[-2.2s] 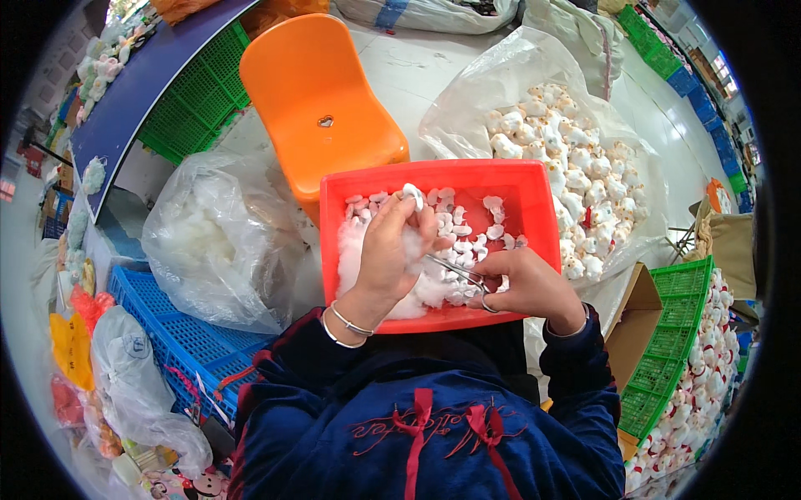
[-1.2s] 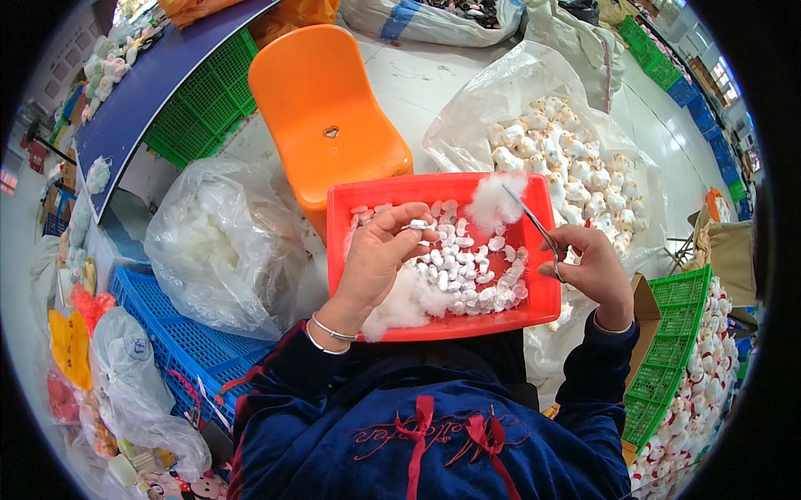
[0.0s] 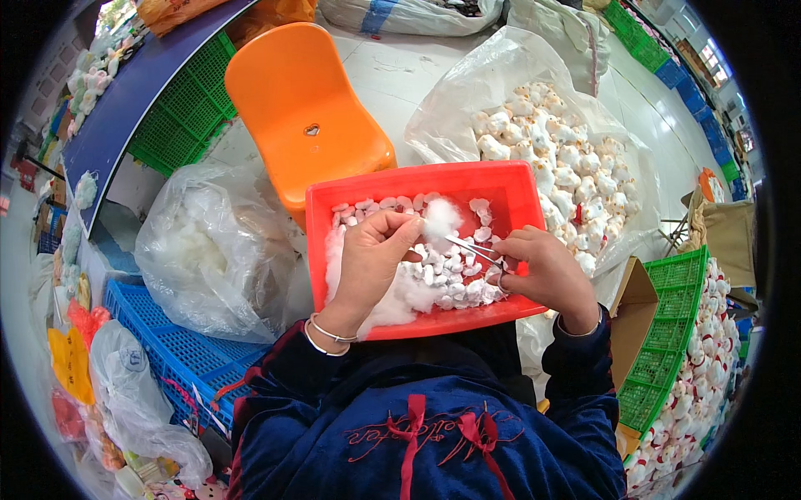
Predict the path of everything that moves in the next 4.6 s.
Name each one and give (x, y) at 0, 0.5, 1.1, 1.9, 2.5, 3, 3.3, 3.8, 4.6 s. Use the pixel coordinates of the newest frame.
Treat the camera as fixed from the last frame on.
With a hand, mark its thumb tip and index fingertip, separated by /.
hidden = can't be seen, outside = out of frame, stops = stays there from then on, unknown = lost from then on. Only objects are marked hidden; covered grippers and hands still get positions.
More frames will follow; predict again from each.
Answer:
metal forceps: (478, 251) (479, 262) (497, 254) (480, 259) (469, 261) (479, 253) (469, 253) stops
small white fabric toy part: (416, 225) (426, 243) (425, 260) (409, 239) (422, 245) (421, 237) (406, 233) (416, 237) (413, 244)
tuft of white stuffing: (439, 221) (453, 237) (452, 255) (428, 243) (441, 246) (437, 238) (422, 237) (432, 234) (426, 248)
left hand: (416, 221)/(421, 224) (427, 244)/(432, 243) (425, 262)/(427, 260) (418, 240)/(420, 240) (422, 243)/(426, 243) (416, 235)/(421, 236) (401, 229)/(406, 232) (413, 235)/(420, 235) (409, 246)/(417, 237)
right hand: (501, 279)/(497, 256) (502, 287)/(492, 264) (513, 315)/(510, 256) (508, 295)/(504, 255) (496, 290)/(493, 264) (504, 282)/(499, 256) (498, 288)/(497, 253) (490, 294)/(492, 270) (497, 289)/(492, 262)

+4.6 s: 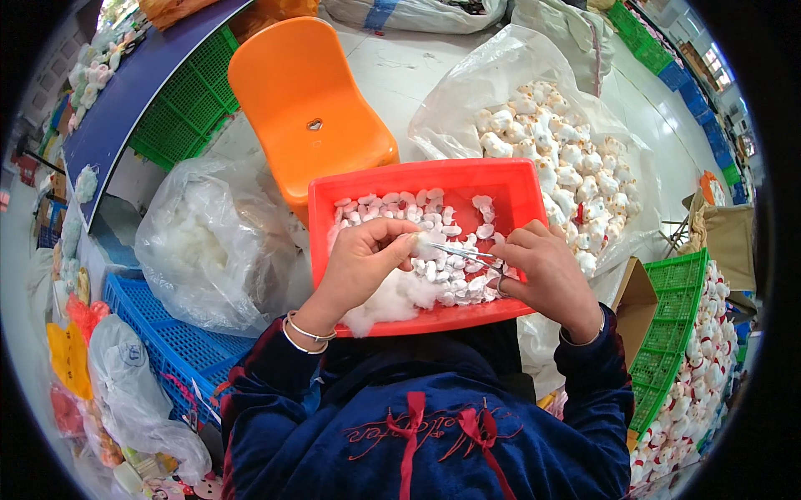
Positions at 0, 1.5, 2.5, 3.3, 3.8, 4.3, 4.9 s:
metal forceps: (471, 255) (466, 254) (443, 262) (440, 237) (432, 244) (443, 242) (455, 233)
small white fabric toy part: (416, 240) (417, 238) (413, 216) (394, 204) (392, 206) (399, 218) (411, 207)
left hand: (412, 242)/(419, 232) (411, 235)/(419, 230) (405, 226)/(411, 215) (390, 213)/(392, 198) (395, 217)/(396, 206) (400, 215)/(412, 214) (412, 218)/(419, 197)
right hand: (499, 286)/(494, 258) (493, 286)/(490, 259) (449, 303)/(456, 293) (454, 281)/(465, 242) (442, 287)/(448, 266) (468, 280)/(469, 246) (479, 288)/(485, 243)

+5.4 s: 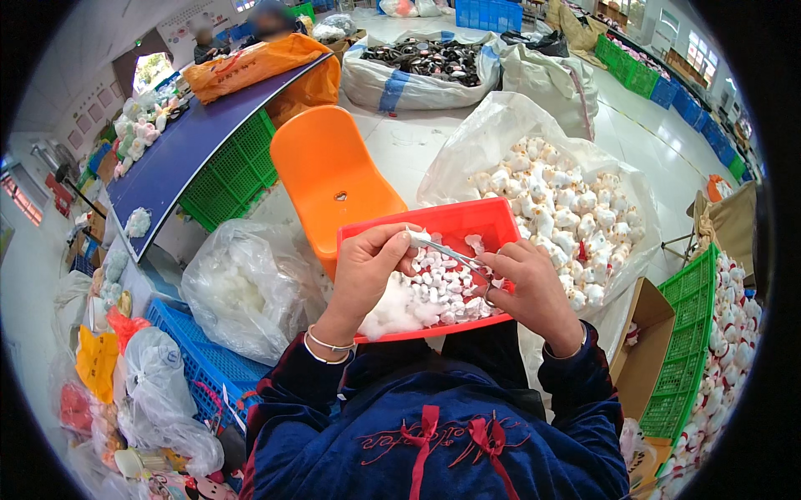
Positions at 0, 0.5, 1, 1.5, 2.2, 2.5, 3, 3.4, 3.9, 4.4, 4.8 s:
metal forceps: (459, 257) (460, 276) (484, 251) (477, 246) (432, 298) (428, 296) (486, 304) (538, 244) (527, 233) (495, 237) (472, 251)
small white fabric toy part: (417, 237) (421, 257) (433, 270) (443, 275) (409, 252) (409, 252) (395, 254) hidden hidden hidden hidden
small white fabric toy part: hidden (474, 241) (474, 241) (474, 241) (474, 241) (474, 241) (474, 241) (474, 241) (477, 241) (457, 259) (443, 265)
left hand: (403, 235)/(419, 231) (420, 259)/(431, 251) (433, 269)/(435, 264) (428, 271)/(441, 268) (404, 258)/(412, 244) (403, 259)/(409, 244) (394, 263)/(400, 256) (454, 249)/(455, 244) (464, 245)/(470, 235) (450, 265)/(457, 257) (431, 258)/(437, 262)
right hand: (482, 293)/(481, 263) (480, 308)/(477, 279) (460, 288)/(465, 274) (449, 278)/(455, 274) (434, 336)/(445, 320) (422, 332)/(432, 330) (474, 311)/(479, 294) (517, 269)/(520, 259) (506, 257)/(504, 256) (465, 266)/(470, 260) (459, 281)/(465, 265)

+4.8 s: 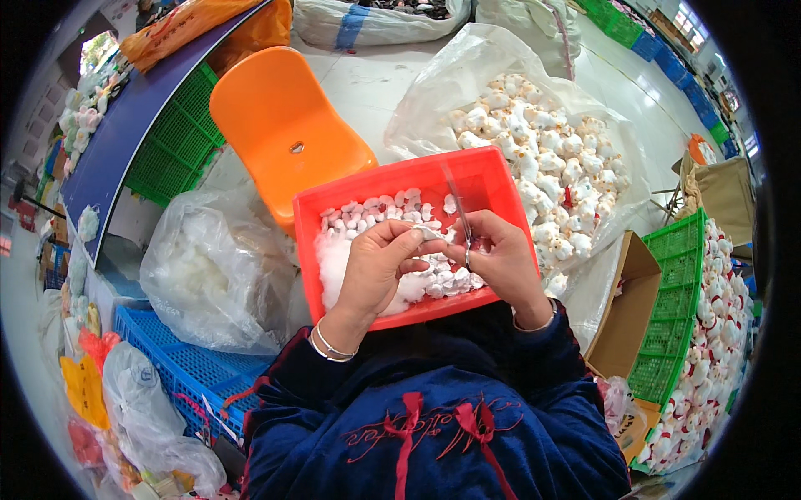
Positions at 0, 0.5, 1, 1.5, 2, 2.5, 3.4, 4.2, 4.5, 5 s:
metal forceps: (462, 215) (448, 251) (444, 260) (442, 262) (443, 263) (455, 273) (468, 278) (473, 268) (473, 262) (471, 276)
small white fabric toy part: (427, 234) (406, 230) (404, 240) (400, 243) (404, 250) (407, 257) (418, 264) (417, 264) (420, 255) (414, 240)
left hand: (412, 227)/(421, 231) (389, 225)/(398, 226) (395, 231)/(408, 233) (393, 243)/(395, 234) (397, 245)/(400, 235) (408, 256)/(403, 255) (419, 273)/(426, 264) (418, 245)/(405, 268) (416, 248)/(407, 271) (410, 239)/(412, 237)
right hand: (448, 253)/(454, 232) (473, 285)/(472, 258) (461, 307)/(460, 268) (455, 311)/(452, 269) (461, 303)/(459, 274) (474, 310)/(473, 280) (492, 314)/(495, 287) (515, 284)/(513, 268) (518, 271)/(515, 262) (500, 307)/(498, 277)

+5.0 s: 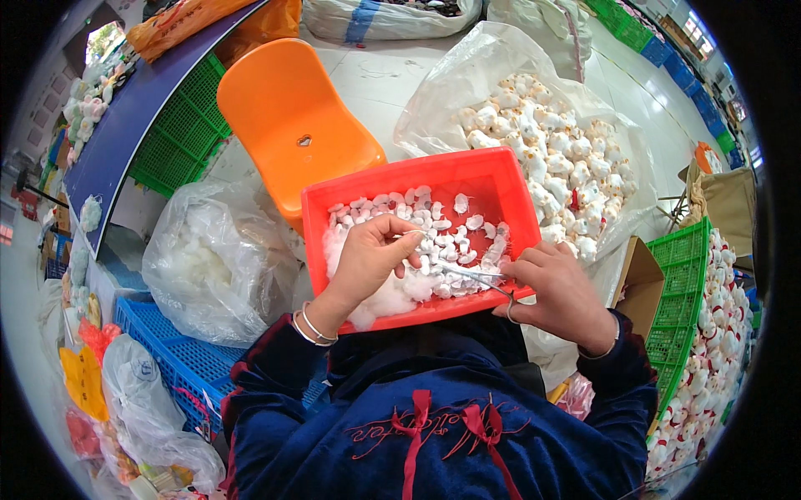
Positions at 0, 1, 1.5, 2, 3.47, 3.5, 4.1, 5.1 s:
metal forceps: (479, 278) (465, 272) (460, 275) (462, 276) (475, 295) stops
small white fabric toy part: (423, 239) (427, 242) (422, 248) (424, 248) (432, 287) (432, 288) (437, 277) (422, 275)
left hand: (418, 238)/(421, 236) (415, 235)/(422, 236) (412, 239)/(417, 244) (415, 240)/(419, 243) (422, 280)/(423, 282) (421, 280)/(422, 282) (437, 283)/(438, 283) (415, 282)/(419, 274)
right hand: (507, 309)/(506, 279) (477, 316)/(486, 296) (475, 318)/(489, 299) (476, 320)/(489, 302) (488, 338)/(474, 295) (487, 337)/(474, 295) (484, 330)/(488, 309) (494, 330)/(506, 314)

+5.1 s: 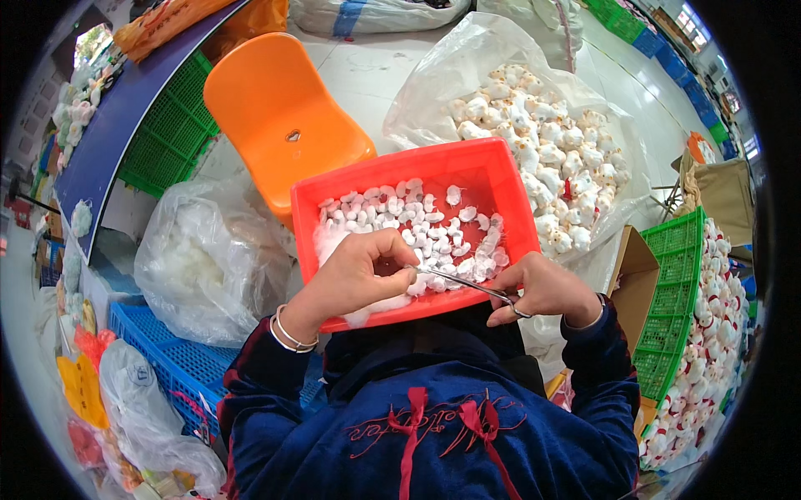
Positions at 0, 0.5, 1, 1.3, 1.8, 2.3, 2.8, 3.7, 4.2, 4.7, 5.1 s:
metal forceps: (476, 286) (480, 278) (485, 280) (478, 270) (480, 268) (478, 270) (481, 273) (455, 268) (454, 268) (450, 260) (464, 220)
small white fabric toy part: (416, 269) (425, 265) (425, 254) (421, 251) (426, 244) (429, 250) (427, 253) (419, 231) (417, 238) (407, 230) (430, 241)
left hand: (409, 277)/(413, 268) (416, 269)/(418, 265) (414, 263)/(411, 258) (413, 261)/(411, 257) (415, 255)/(423, 235) (425, 258)/(430, 249) (412, 261)/(420, 251) (415, 245)/(414, 244) (430, 255)/(429, 245) (408, 237)/(409, 238) (429, 246)/(430, 238)
right hand: (490, 323)/(502, 307) (494, 314)/(510, 297) (493, 319)/(507, 306) (490, 313)/(507, 299) (494, 303)/(511, 291) (499, 302)/(516, 290) (499, 309)/(517, 296) (454, 312)/(478, 300) (452, 306)/(474, 294) (453, 305)/(474, 294) (438, 257)/(439, 248)

